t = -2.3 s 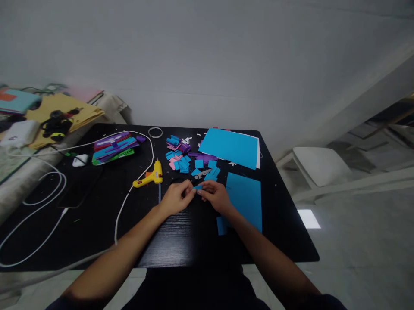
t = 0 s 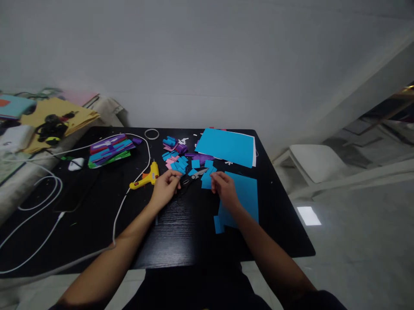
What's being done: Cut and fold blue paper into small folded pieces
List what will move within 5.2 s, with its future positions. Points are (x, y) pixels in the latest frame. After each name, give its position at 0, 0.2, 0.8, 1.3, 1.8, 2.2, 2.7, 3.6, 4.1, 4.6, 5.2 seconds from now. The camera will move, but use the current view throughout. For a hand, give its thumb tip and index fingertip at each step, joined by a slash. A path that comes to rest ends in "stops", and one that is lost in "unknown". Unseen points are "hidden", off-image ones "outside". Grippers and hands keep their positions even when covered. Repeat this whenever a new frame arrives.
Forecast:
small bunch of folded blue paper pieces: (206, 182) (206, 182) (206, 186) (198, 190) (198, 189) (201, 189) (188, 178) (193, 185) (192, 186) (193, 186) (194, 189)
small folded blue paper piece: (208, 174) (208, 174) (208, 174) (208, 174) (208, 174) (208, 174) (207, 176) (201, 178) (195, 180) hidden hidden
left hand: (195, 180)/(196, 180) (197, 184)/(199, 183) (198, 187)/(202, 187) (206, 191)/(209, 184) (212, 200)/(214, 188) (211, 196)/(205, 198) (201, 185)/(202, 182) (204, 190)/(210, 184) (206, 188)/(204, 186) (205, 187)/(203, 186) (204, 189)/(204, 192)
right hand: (224, 176)/(225, 182) (235, 170)/(235, 179) (225, 189)/(222, 187) (218, 193)/(213, 195) (211, 195)/(212, 194) (211, 195)/(211, 193) (222, 183)/(225, 179) (221, 185)/(216, 185) (211, 193)/(207, 187) (212, 190)/(211, 189) (214, 188)/(214, 189)

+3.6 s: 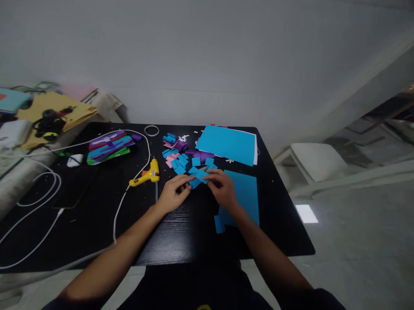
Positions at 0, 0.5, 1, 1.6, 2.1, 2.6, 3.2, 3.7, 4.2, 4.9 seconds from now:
small bunch of folded blue paper pieces: (194, 183) (193, 183) (194, 184) (195, 187) (194, 187) (197, 187) stops
left hand: (205, 188)/(211, 182) (207, 186)/(205, 184) (205, 185)/(204, 184) (205, 187)/(204, 190) (208, 189)/(205, 191) (212, 196)/(212, 191) (209, 189)/(208, 183) (209, 189)/(207, 187) stops
right hand: (222, 183)/(217, 183) (212, 191)/(208, 185) (213, 188)/(212, 187) (214, 186)/(214, 187) (213, 190)/(211, 186) (216, 185)/(219, 181) (214, 187)/(216, 182) (217, 186)/(217, 179) (226, 178)/(228, 166) (223, 176)/(226, 168)

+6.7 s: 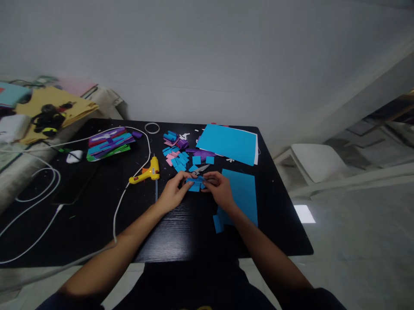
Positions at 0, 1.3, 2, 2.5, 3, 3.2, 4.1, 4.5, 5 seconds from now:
small bunch of folded blue paper pieces: (194, 184) (192, 182) (194, 185) (191, 181) (188, 178) (186, 178) (193, 189) (195, 184) (196, 184)
small folded blue paper piece: (218, 223) (218, 223) (218, 223) (218, 223) (201, 185) (199, 183) (204, 182) (201, 183) hidden
left hand: (207, 185)/(208, 183) (206, 182)/(200, 181) (210, 187)/(206, 183) (207, 182)/(203, 183) (204, 180)/(202, 180) (202, 178)/(201, 177) (210, 189)/(208, 188) (209, 186)/(206, 185) (210, 187)/(202, 183)
right hand: (215, 184)/(218, 180) (213, 188)/(215, 181) (214, 188)/(215, 184) (232, 244)/(215, 220) (216, 196)/(220, 188) (215, 188)/(222, 188) (221, 187)/(223, 181) (218, 182)/(213, 178) (216, 183)/(214, 183)

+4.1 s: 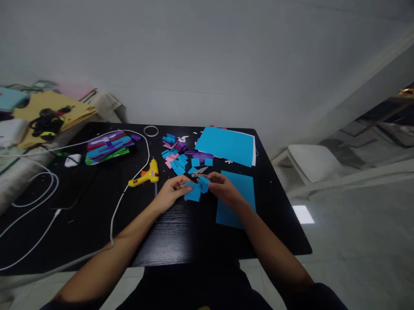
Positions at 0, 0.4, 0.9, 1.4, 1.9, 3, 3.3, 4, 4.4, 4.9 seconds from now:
small bunch of folded blue paper pieces: (193, 191) (195, 186) (195, 186) (194, 188) (197, 188) (180, 171) (177, 170) (194, 179) (196, 173) (201, 179)
left hand: (209, 190)/(207, 190) (209, 188)/(205, 187) (209, 188)/(201, 185) (209, 189)/(204, 183) (211, 191)/(210, 188) (192, 177)/(191, 174) (189, 175)/(187, 173) (205, 183)/(204, 181) (195, 154)/(195, 155) (185, 140)/(181, 138)
right hand: (220, 189)/(222, 183) (217, 184)/(212, 180) (215, 185)/(213, 185) (212, 190)/(210, 185) (213, 191)/(214, 187) (210, 174)/(207, 173) (203, 176)/(201, 174) (210, 181)/(210, 178) (213, 178)/(213, 174) (217, 183)/(217, 180)

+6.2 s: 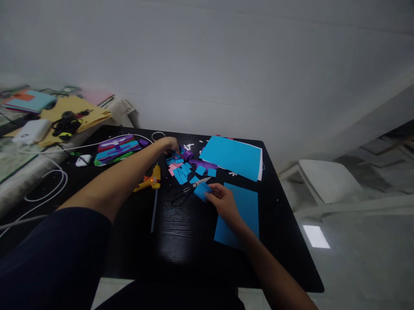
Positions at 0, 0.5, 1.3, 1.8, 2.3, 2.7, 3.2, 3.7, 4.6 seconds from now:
small bunch of folded blue paper pieces: (202, 191) (204, 190) (201, 189) (195, 196) (194, 193) (192, 195) (190, 193) stops
stack of folded blue and purple paper pieces: (176, 152) (180, 148) (185, 180) (196, 187) (194, 184) (193, 187) (194, 188) (195, 189) (197, 190)
left hand: (200, 145)/(197, 143) (201, 148)/(198, 146) (201, 188)/(201, 188) (207, 199)/(205, 190) (210, 196)/(209, 189) (210, 199)/(206, 192) (209, 197)/(206, 191) (211, 198)/(208, 192) (210, 197)/(204, 194)
right hand: (218, 196)/(218, 193) (219, 196)/(221, 191) (218, 196)/(229, 198) (216, 198)/(218, 198) (214, 198)/(218, 194) (212, 201)/(214, 193) (215, 197)/(214, 192) (217, 195)/(215, 194) (219, 191)/(217, 192)

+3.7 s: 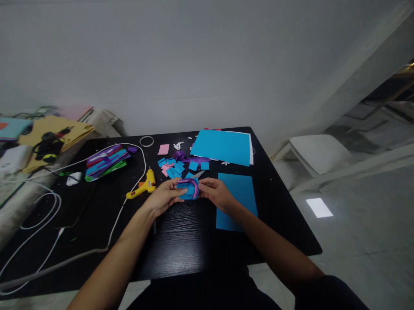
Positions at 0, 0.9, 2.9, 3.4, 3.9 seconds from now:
stack of folded blue and purple paper pieces: (189, 188) (191, 188) (164, 147) hidden hidden
left hand: (206, 193)/(204, 188) (206, 192)/(200, 191) (182, 145)/(180, 145) unknown

